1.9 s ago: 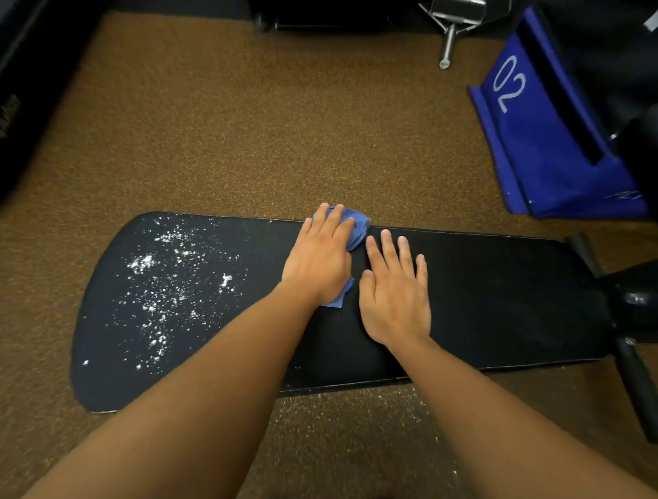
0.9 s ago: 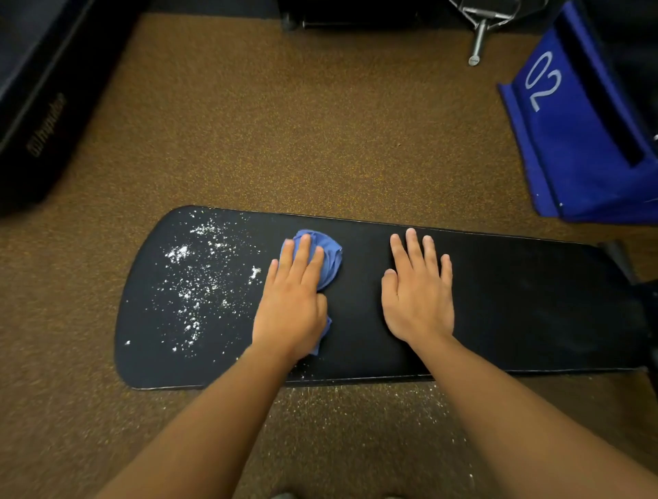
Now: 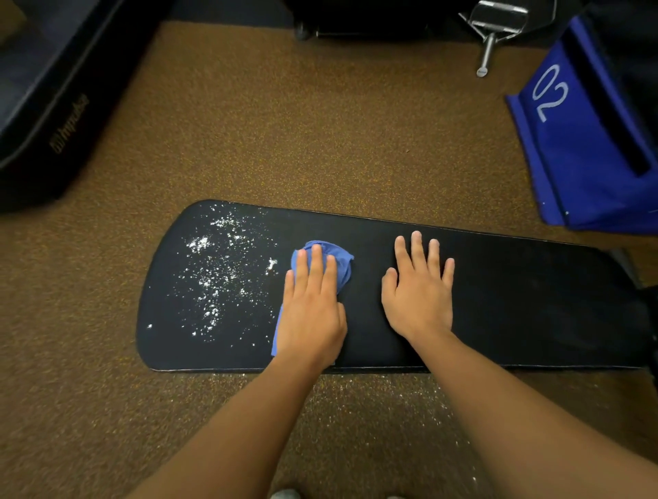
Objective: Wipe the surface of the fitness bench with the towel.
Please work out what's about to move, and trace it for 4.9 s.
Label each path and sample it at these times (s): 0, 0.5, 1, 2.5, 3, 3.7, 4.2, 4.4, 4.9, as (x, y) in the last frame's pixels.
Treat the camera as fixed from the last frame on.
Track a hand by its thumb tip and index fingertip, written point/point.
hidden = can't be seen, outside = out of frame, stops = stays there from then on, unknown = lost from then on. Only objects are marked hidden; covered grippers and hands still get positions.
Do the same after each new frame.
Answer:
blue towel: (316, 285) (280, 290) (307, 247) (293, 241) (284, 261) (277, 279) (266, 279) (270, 275) (272, 234)
left hand: (328, 300)/(327, 255) (287, 308)/(284, 260) (308, 259)/(302, 216) (296, 257)/(284, 216) (307, 271)/(288, 238) (239, 256)/(222, 217) (202, 262)/(190, 223) (189, 255)/(181, 219) (174, 253)/(167, 217)
right hand: (391, 268)/(403, 236) (374, 276)/(385, 244) (375, 278)/(385, 244) (375, 278)/(386, 243) (374, 278)/(386, 244) (373, 280)/(386, 244) (256, 254)/(276, 216) (239, 272)/(268, 229) (258, 224)/(281, 197)

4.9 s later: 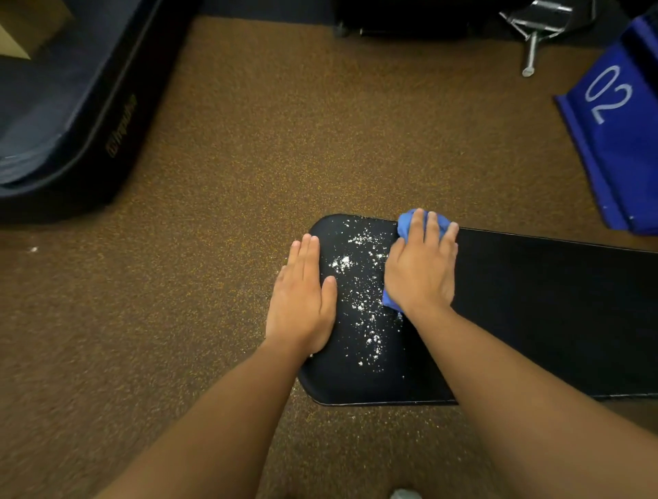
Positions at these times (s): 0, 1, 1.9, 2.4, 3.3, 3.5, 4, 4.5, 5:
blue towel: (415, 252) (406, 273) (386, 310) (382, 331) (384, 256) (379, 281) (373, 271) (362, 253) (370, 265)
left hand: (329, 276)/(312, 236) (331, 281)/(315, 239) (324, 287)/(312, 239) (325, 287)/(313, 239) (322, 287)/(312, 238) (323, 288)/(313, 239) (323, 288)/(311, 239) (322, 289)/(312, 240) (343, 283)/(323, 239)
right hand: (403, 242)/(422, 213) (396, 271)/(407, 233) (374, 326)/(373, 281) (369, 351)/(372, 301) (363, 256)/(380, 220) (370, 288)/(376, 252) (361, 280)/(365, 245) (339, 256)/(353, 214) (401, 250)/(424, 206)

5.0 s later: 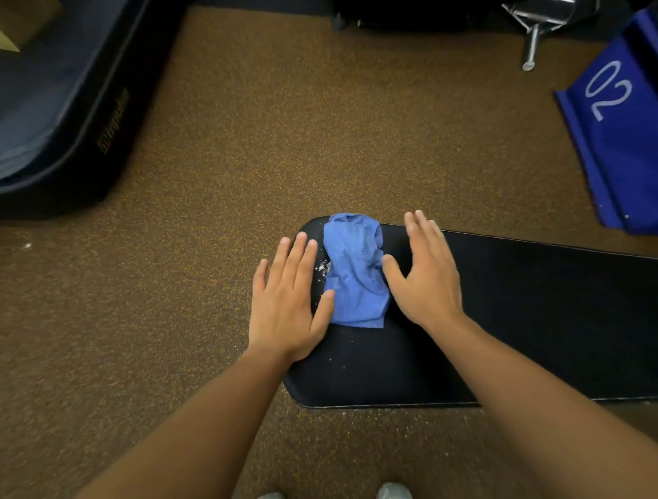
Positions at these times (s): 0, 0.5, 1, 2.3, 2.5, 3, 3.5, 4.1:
blue towel: (356, 271) (355, 259) (318, 263) (332, 251) (310, 299) (346, 285) (359, 295) (304, 321)
left hand: (328, 288)/(309, 243) (381, 272)/(367, 233) (327, 273)/(322, 239) (332, 258)/(331, 220) (313, 313)/(311, 268) (351, 299)/(351, 256) (373, 306)/(370, 263) (313, 338)/(307, 290)
right hand: (388, 255)/(412, 211) (403, 267)/(416, 233) stops

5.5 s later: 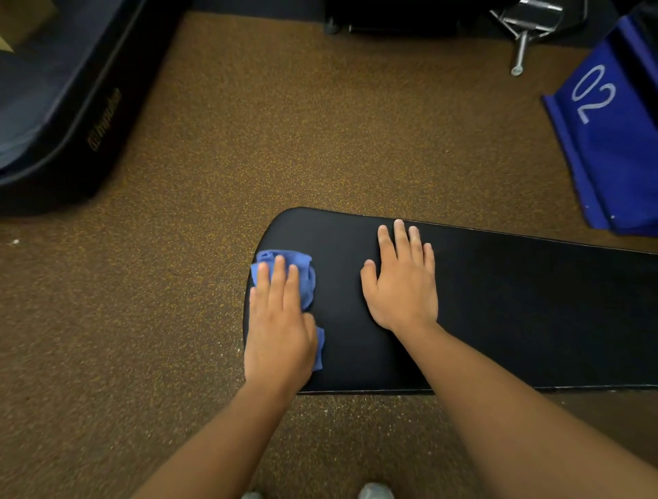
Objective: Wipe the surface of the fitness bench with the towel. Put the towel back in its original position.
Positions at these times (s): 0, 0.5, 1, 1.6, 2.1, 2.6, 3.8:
blue towel: (289, 298) (285, 262) (336, 313) (338, 342) (442, 312) hidden outside
left hand: (297, 314)/(290, 267) (286, 273)/(278, 235) (320, 324)/(333, 266) (321, 343)/(300, 344) (397, 304)/(413, 295) unknown
right hand: (371, 259)/(387, 226) (373, 259)/(387, 225) (365, 252)/(375, 227) (330, 318)/(325, 290) (508, 332)/(492, 311) unknown

